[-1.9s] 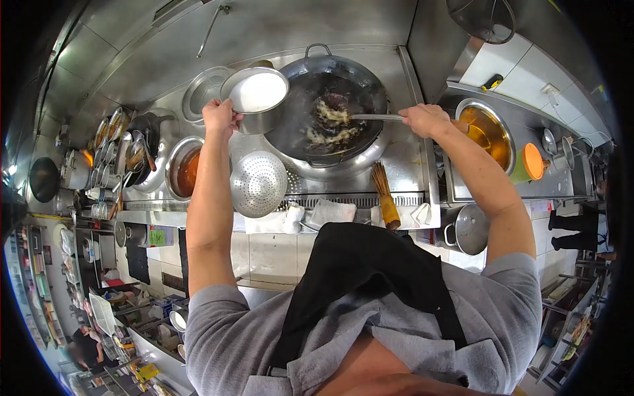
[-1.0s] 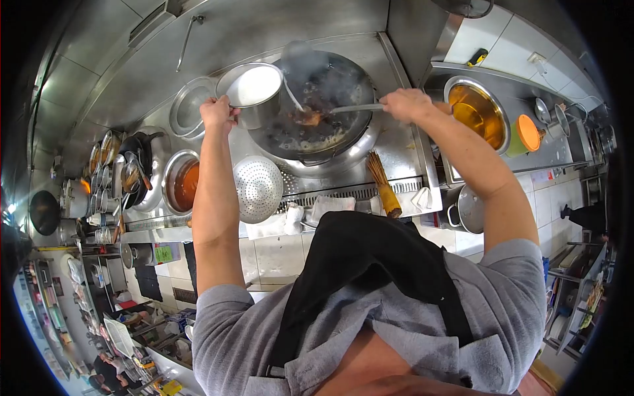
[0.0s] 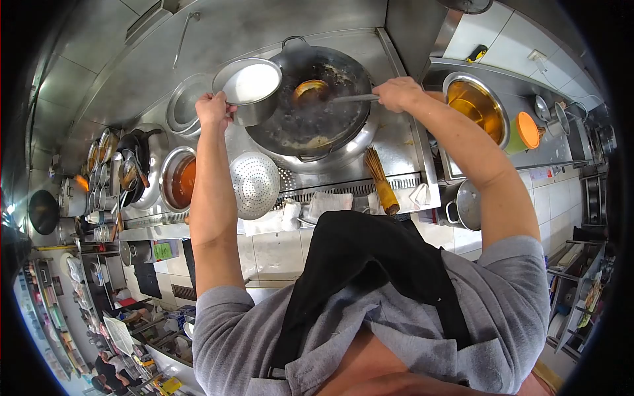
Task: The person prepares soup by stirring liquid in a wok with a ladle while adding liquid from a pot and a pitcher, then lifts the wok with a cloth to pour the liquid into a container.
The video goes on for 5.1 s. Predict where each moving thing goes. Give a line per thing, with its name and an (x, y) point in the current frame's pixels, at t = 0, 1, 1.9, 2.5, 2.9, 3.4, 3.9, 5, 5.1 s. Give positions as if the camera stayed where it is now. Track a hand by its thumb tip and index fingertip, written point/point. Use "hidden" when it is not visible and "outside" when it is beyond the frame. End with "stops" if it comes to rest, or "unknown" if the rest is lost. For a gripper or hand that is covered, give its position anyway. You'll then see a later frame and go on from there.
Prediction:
long steel ladle with wooden handle: (356, 98) (342, 111) (344, 109) (355, 103) (355, 105) (354, 102) (343, 106) (354, 101) (350, 101)
right hand: (387, 101)/(379, 96) (370, 116)/(370, 113) (372, 112)/(374, 111) (384, 102)/(384, 102) (378, 105)/(382, 102) (378, 104)/(382, 102) (376, 110)/(373, 109) (378, 105)/(380, 102) (377, 103)/(380, 100)

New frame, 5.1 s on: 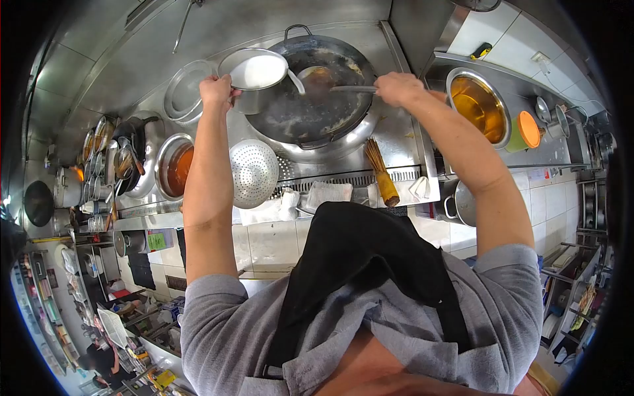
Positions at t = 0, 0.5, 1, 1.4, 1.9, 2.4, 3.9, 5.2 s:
long steel ladle with wooden handle: (355, 89) (347, 96) (345, 99) (348, 99) (347, 99) (355, 93) (348, 98) (353, 99)
right hand: (382, 93)/(384, 90) (374, 105)/(376, 101) (372, 107)/(374, 103) (372, 105)/(374, 102) (373, 104)/(374, 100) (381, 95)/(381, 92) (375, 104)/(375, 100) (382, 100)/(386, 98)

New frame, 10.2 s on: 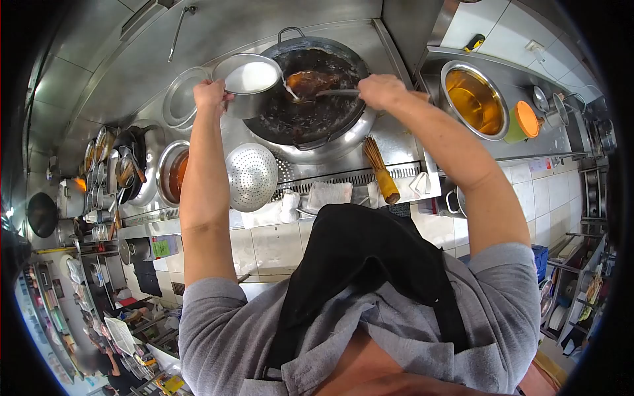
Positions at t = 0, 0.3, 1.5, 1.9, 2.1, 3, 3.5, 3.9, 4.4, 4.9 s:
small steel pot of white liquid: (248, 85) (247, 85) (246, 86) (247, 86) (249, 87) (250, 88) (246, 87) (248, 87) (247, 90) (239, 113)
long steel ladle with wooden handle: (341, 92) (352, 92) (352, 93) (350, 96) (337, 98) (338, 99) (352, 94) (355, 93) (352, 88) (342, 92)
left hand: (223, 83)/(220, 84) (221, 83)/(218, 84) (221, 84)/(218, 87) (222, 84)/(219, 86) (224, 83)/(221, 85) (225, 86)/(222, 87) (222, 83)/(219, 86) (224, 84)/(221, 86) (223, 87)/(221, 89) (220, 131)/(217, 134)
right hand: (364, 96)/(368, 93) (375, 95)/(376, 93) (379, 94)/(381, 92) (375, 96)/(379, 94) (366, 104)/(369, 101) (367, 101)/(370, 98) (374, 95)/(377, 92) (373, 94)/(379, 92) (380, 89)/(377, 87) (370, 95)/(373, 94)

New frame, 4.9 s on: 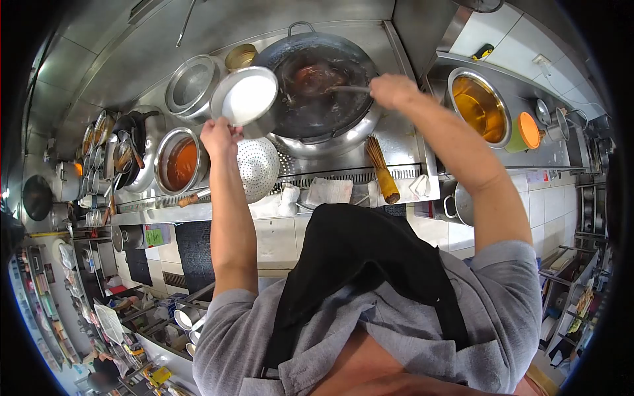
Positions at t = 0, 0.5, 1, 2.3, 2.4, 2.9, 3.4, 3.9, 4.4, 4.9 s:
small steel pot of white liquid: (246, 102) (235, 169) (244, 172) stops
long steel ladle with wooden handle: (352, 89) (340, 97) (340, 101) (344, 97) (355, 88) (359, 85) (355, 87) (347, 97) (348, 100) (354, 99)
left hand: (225, 119)/(222, 122) (221, 189)/(218, 191) (237, 191)/(233, 193) (263, 255)/(269, 258) (260, 253)/(267, 256) (266, 250)/(273, 254) (271, 253)/(277, 256) (279, 262)/(285, 265) (282, 262)/(287, 264) (282, 255)/(287, 257)
right hand: (379, 94)/(382, 93) (369, 106)/(372, 104) (369, 104)/(370, 98) (373, 99)/(372, 94) (386, 82)/(385, 81) (383, 84)/(385, 83) (378, 89)/(380, 87) (376, 101)/(374, 96) (373, 106)/(374, 104) (381, 101)/(383, 102)

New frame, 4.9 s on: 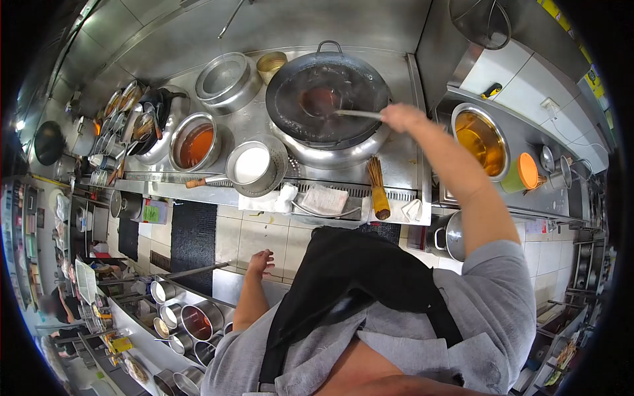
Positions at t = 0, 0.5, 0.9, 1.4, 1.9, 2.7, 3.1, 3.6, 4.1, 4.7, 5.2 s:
long steel ladle with wooden handle: (361, 114) (364, 108) (359, 109) (366, 100) (364, 96) (366, 102) (364, 107) (369, 101) (371, 95) (365, 73) (390, 13)
right hand: (384, 119)/(387, 120) (389, 109)/(390, 109) (385, 111)/(388, 110) (389, 98)/(392, 99) (382, 99)/(386, 97) (392, 101)/(391, 101) (389, 111)/(387, 107) (392, 101)/(392, 98) (392, 101)/(393, 97) (404, 97)/(395, 81) (441, 50)/(434, 29)

